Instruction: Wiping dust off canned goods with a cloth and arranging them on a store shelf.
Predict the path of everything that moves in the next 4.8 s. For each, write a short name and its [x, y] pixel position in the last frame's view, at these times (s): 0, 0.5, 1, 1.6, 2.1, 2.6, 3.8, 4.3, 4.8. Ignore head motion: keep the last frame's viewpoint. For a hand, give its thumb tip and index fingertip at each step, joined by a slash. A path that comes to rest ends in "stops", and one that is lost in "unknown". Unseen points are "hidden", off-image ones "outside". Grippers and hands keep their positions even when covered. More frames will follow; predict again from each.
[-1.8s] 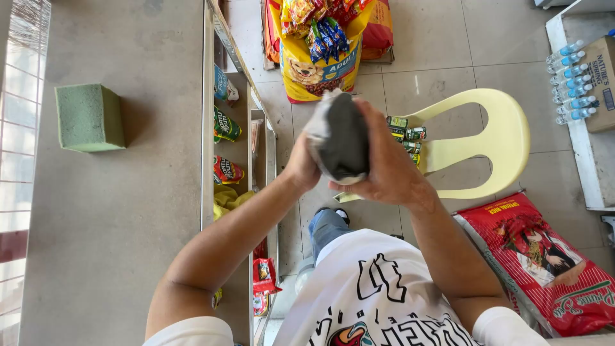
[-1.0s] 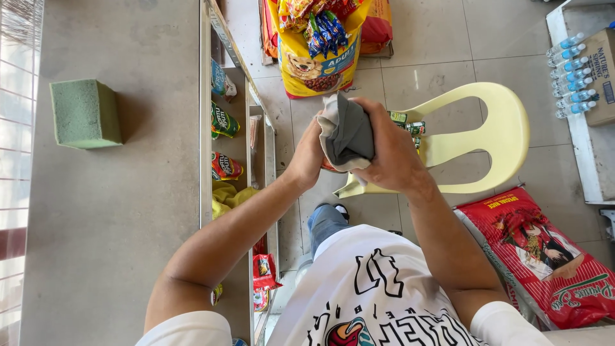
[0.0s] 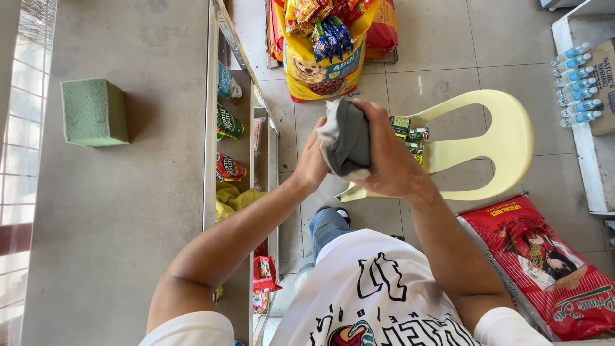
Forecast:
gray and white cloth: [346, 137] [345, 139] [365, 121] [364, 127] [341, 139] [364, 117] [360, 130] [375, 113] [361, 134]
left hand: [319, 131]/[325, 116] [345, 121]/[354, 125] [343, 119]/[353, 119] [337, 116]/[356, 122] [335, 125]/[345, 123] [342, 120]/[353, 123] [333, 117]/[351, 127] [339, 113]/[355, 125] [337, 117]/[348, 129]
right hand: [343, 170]/[353, 98] [339, 168]/[352, 96] [369, 148]/[373, 90] [348, 153]/[363, 102] [328, 183]/[345, 104] [364, 146]/[362, 109] [340, 154]/[352, 114] [361, 133]/[372, 109] [350, 157]/[362, 105]

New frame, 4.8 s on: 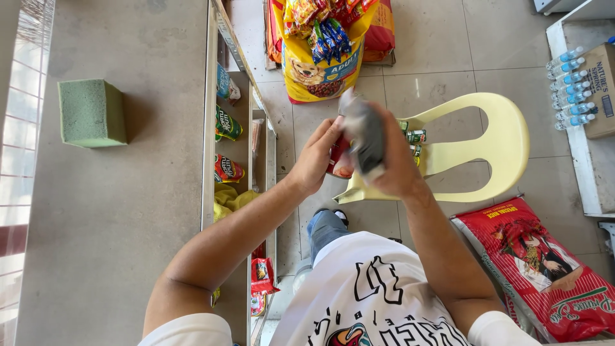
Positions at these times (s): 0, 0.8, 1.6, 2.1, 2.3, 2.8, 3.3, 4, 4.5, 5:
gray and white cloth: [363, 135] [369, 108] [361, 123] [354, 133] [371, 104] [373, 103] [349, 142] [366, 110] [356, 140] [372, 115]
left hand: [339, 118]/[349, 130] [331, 110]/[351, 120] [320, 113]/[348, 128] [320, 101]/[349, 121] [326, 104]/[357, 130] [325, 106]/[358, 129] [328, 111]/[355, 123] [333, 112]/[362, 132] [327, 106]/[361, 125] [334, 113]/[370, 140]
right hand: [352, 158]/[364, 106] [346, 121]/[377, 71] [332, 151]/[354, 103] [333, 181]/[357, 98] [355, 129]/[371, 93] [360, 129]/[369, 102] [343, 188]/[349, 102] [363, 132]/[375, 91] [348, 167]/[356, 112] [366, 138]/[370, 116]

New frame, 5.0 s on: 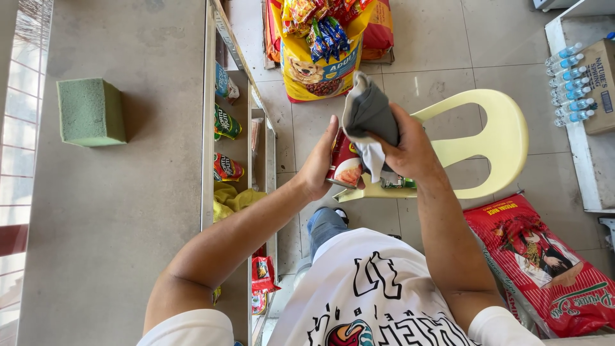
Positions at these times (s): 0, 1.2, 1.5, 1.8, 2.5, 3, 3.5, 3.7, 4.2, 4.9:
gray and white cloth: [369, 115] [366, 149] [371, 145] [379, 143] [380, 135] [361, 139] [398, 117] [360, 137] [354, 136] [367, 133]
red beef loaf can: [346, 160] [348, 154] [349, 156] [346, 147] [343, 141] [337, 146] [324, 134] [328, 129] [327, 125] [325, 132]
left hand: [331, 114]/[368, 141] [369, 177]/[353, 145] [364, 176]/[357, 146] [359, 173]/[355, 136] [356, 165]/[348, 132] [357, 164]/[348, 135] [326, 109]/[327, 123] [334, 114]/[332, 127] [330, 113]/[329, 124] [324, 114]/[327, 125]
right hand: [363, 139]/[368, 116] [355, 173]/[362, 147] [359, 167]/[375, 146] [368, 163]/[382, 142] [368, 155]/[380, 130] [353, 163]/[366, 143] [392, 131]/[393, 129] [351, 150]/[377, 110] [321, 163]/[370, 103] [343, 145]/[362, 121]

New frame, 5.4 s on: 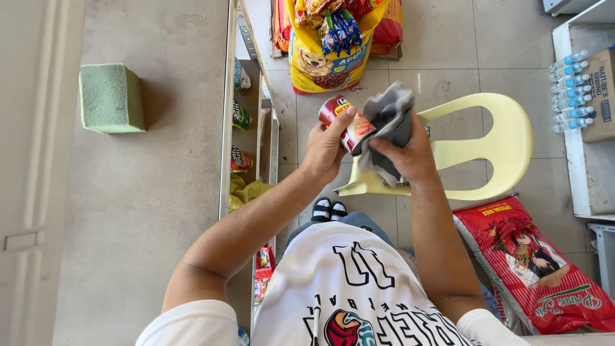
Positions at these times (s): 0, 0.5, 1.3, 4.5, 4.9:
gray and white cloth: [389, 125] [411, 120] [360, 177] [393, 189] [432, 225]
red beef loaf can: [347, 124] [357, 140] [335, 119] hidden hidden
left hand: [351, 110]/[348, 117] [341, 104]/[365, 110] [317, 98]/[338, 110] outside [339, 224]/[325, 209]
right hand: [367, 147]/[385, 118] [391, 142]/[396, 127] [343, 194]/[347, 152] [392, 184]/[398, 193] [423, 213]/[431, 217]

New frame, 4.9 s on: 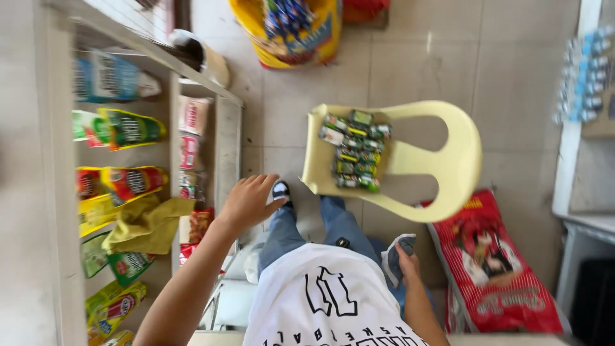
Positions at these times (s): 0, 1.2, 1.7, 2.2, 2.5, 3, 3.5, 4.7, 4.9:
gray and white cloth: [397, 258] hidden [364, 318] [359, 243] [339, 171] [201, 123] [224, 106] [196, 132] [235, 101]
white mackerel can: [332, 136] [322, 129] [287, 96] [134, 57] [154, 104] [81, 160] [153, 150] [177, 130] [176, 148]
left hand: [283, 200]/[276, 177] [323, 151]/[312, 141] [292, 121]/[312, 123] [206, 39]/[244, 70] [205, 70]/[246, 78] [157, 92]/[218, 103] [181, 76]/[247, 99] [202, 83]/[265, 113] [206, 83]/[259, 125]

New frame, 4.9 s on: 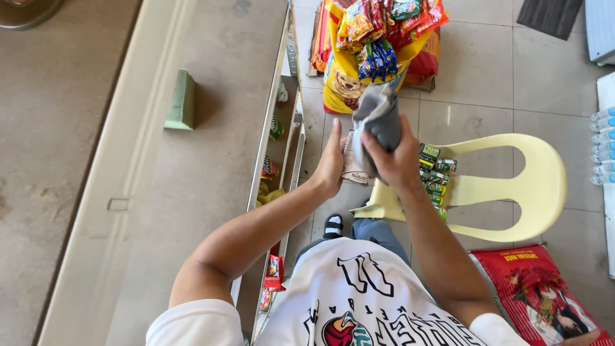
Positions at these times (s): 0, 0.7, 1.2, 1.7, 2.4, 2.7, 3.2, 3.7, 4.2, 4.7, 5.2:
gray and white cloth: [378, 121] [367, 136] [386, 102] [373, 129] [395, 111] [379, 125] [395, 111] [372, 151] [397, 117] [400, 125] [376, 148]
white mackerel can: [355, 160] [351, 164] [355, 153] [351, 167] [362, 163] [359, 169] [360, 160] [354, 160] [358, 154] [358, 154] [361, 147]
left hand: [335, 121]/[367, 140] [334, 122]/[367, 137] [331, 115]/[366, 134] [333, 119]/[365, 131] [341, 126]/[373, 140] [341, 121]/[374, 133] [341, 122]/[372, 134] [358, 129]/[368, 136] [343, 125]/[365, 141] [347, 123]/[369, 136] [353, 126]/[364, 138]
right hand: [361, 135]/[378, 120] [347, 146]/[365, 123] [364, 116]/[391, 98] [346, 143]/[381, 115] [372, 122]/[396, 111] [360, 139]/[386, 119] [367, 130]/[407, 97] [348, 182]/[387, 115] [377, 129]/[400, 110] [365, 149]/[403, 109] [356, 160]/[383, 116]

